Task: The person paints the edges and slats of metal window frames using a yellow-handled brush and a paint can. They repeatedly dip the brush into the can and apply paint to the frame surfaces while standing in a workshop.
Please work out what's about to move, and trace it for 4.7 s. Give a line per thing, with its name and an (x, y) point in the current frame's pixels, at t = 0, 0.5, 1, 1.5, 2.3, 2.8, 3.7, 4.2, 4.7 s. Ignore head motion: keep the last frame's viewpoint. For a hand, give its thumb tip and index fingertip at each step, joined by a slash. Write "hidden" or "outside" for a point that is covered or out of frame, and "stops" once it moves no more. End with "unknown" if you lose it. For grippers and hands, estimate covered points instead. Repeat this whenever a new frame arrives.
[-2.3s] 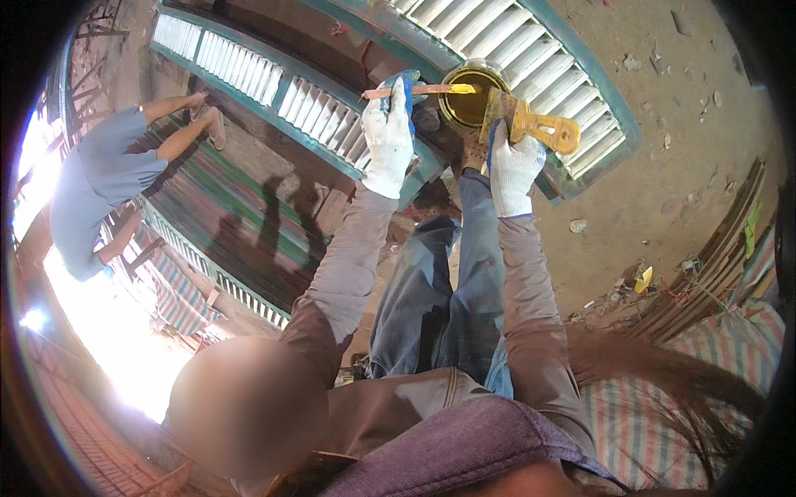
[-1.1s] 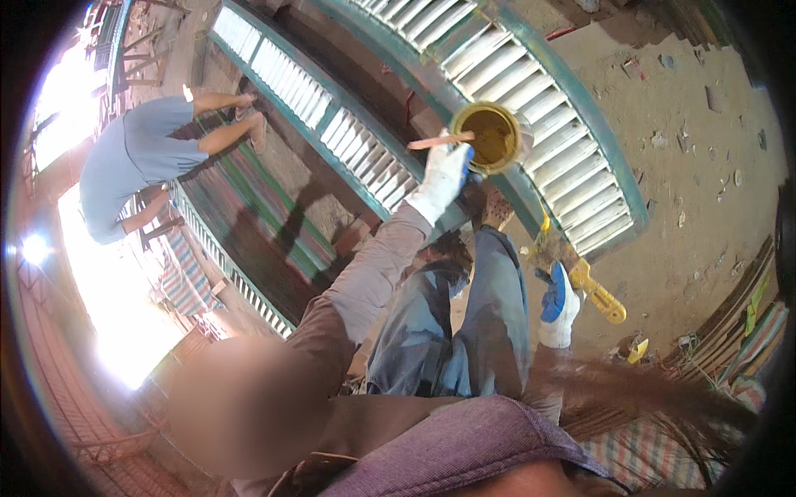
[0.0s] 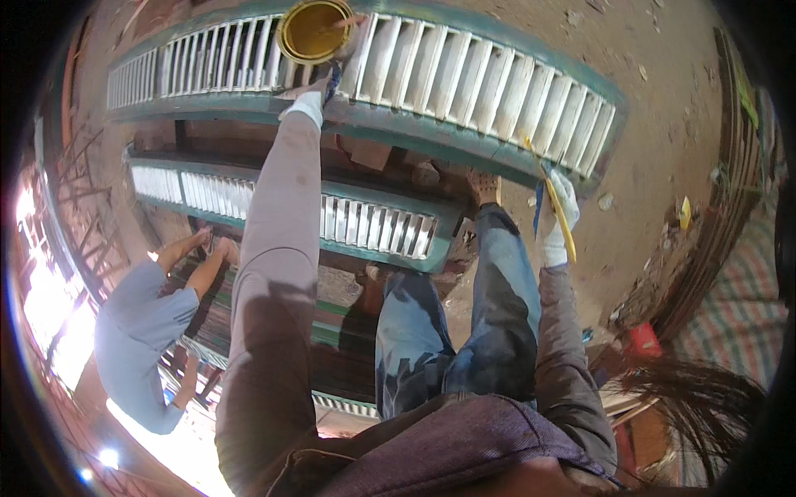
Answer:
yellow-handled scraper: (556, 209) (535, 228) (470, 204) (541, 204) (390, 157) (451, 208) (402, 155) (341, 143) (415, 172)
left hand: (328, 85)/(301, 73) (329, 83)/(300, 70) (317, 93)/(284, 81) (327, 89)/(290, 75) (343, 84)/(297, 74) (344, 84)/(293, 78) (317, 79)/(258, 98) (317, 75)/(276, 64) (305, 70)/(238, 71)
right hand: (546, 182)/(550, 168) (542, 212)/(549, 200) (478, 197)/(486, 180) (546, 196)/(555, 186) (399, 154)/(413, 141) (453, 192)/(459, 176) (417, 157)/(429, 140) (362, 145)/(373, 127) (423, 151)/(419, 134)

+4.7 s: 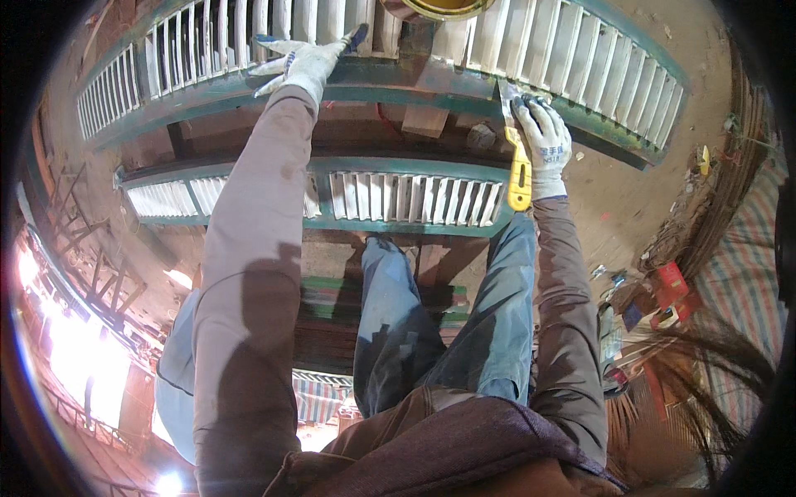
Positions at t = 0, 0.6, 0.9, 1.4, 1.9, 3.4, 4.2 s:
yellow-handled scraper: (516, 147) (481, 136) (460, 162) (493, 170) (486, 144) (451, 141) (436, 138)
left hand: (350, 34)/(255, 47) (340, 44)/(324, 36) (342, 39)/(284, 47) (347, 36)/(267, 47) (343, 33)/(295, 43) (339, 43)/(318, 38) (290, 27)/(262, 28)
right hand: (520, 123)/(517, 105) (495, 129)/(502, 110) (463, 139)/(460, 116) (498, 149)/(496, 129) (497, 133)/(498, 107) (466, 122)/(467, 98) (457, 127)/(456, 110)

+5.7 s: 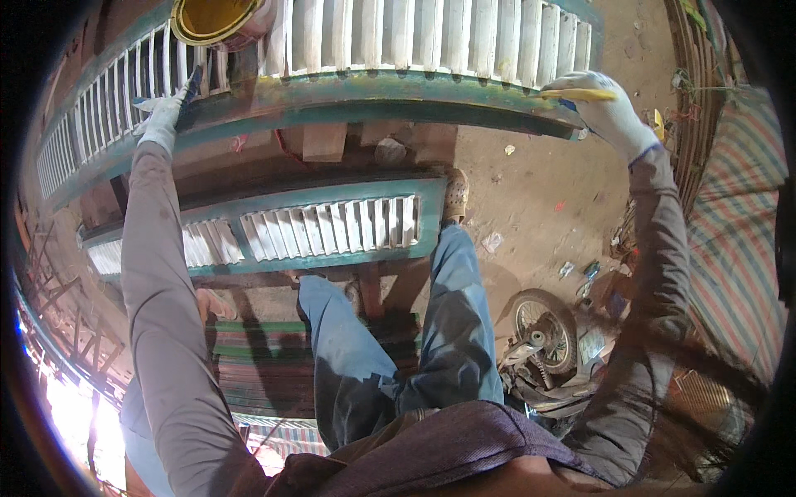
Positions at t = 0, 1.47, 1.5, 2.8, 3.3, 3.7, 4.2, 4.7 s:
open can of yellow paint: (223, 21) (223, 21) (223, 21) (223, 21) (223, 21) (223, 21) (223, 21) (325, 22)
yellow-handled scraper: (575, 94) (553, 161) (557, 159) (511, 236) (519, 322) (461, 349) (377, 179) (453, 231)
left hand: (176, 87)/(138, 104) (294, 226)/(246, 223) (316, 246)/(268, 240) (482, 292)/(477, 279) (280, 321)/(283, 319) (250, 335)/(248, 331) (145, 109)/(142, 94) (303, 42)/(304, 31)
right hand: (562, 97)/(552, 85) (552, 139)/(550, 119) (560, 139)/(559, 120) (492, 222)/(485, 203) (489, 328)/(494, 312) (428, 341)/(448, 317) (345, 194)/(362, 169) (440, 221)/(430, 225)

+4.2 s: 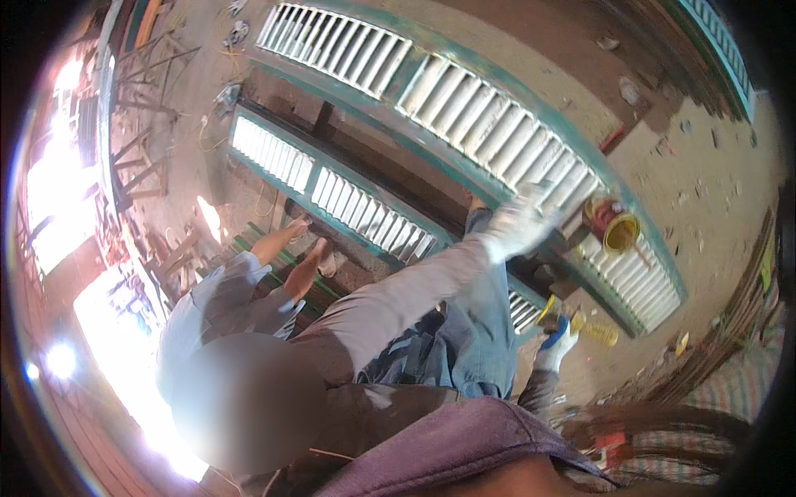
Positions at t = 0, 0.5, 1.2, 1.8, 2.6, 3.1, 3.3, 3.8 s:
open can of yellow paint: (611, 225) (609, 232) (346, 70) (351, 57) stops
yellow-handled scraper: (577, 323) (570, 354) (505, 261) (422, 183) (369, 104) (348, 93) (334, 92) (501, 256)
wooden stir stick: (638, 251) (633, 254) (341, 38) (322, 39) (292, 42) (292, 46) (304, 51) (319, 33)
left hand: (555, 216)/(545, 185) (600, 239)/(599, 224) (337, 77)/(331, 73) (345, 33)/(343, 28) (286, 53)/(293, 50) (285, 61)/(287, 52) (291, 60)/(294, 57) (330, 51)/(296, 49)
right hand: (563, 319)/(571, 311) (570, 347)/(560, 343) (500, 251)/(509, 246) (401, 174)/(417, 174) (354, 93)/(370, 82) (339, 82)/(348, 73) (330, 79)/(340, 70) (506, 241)/(514, 239)

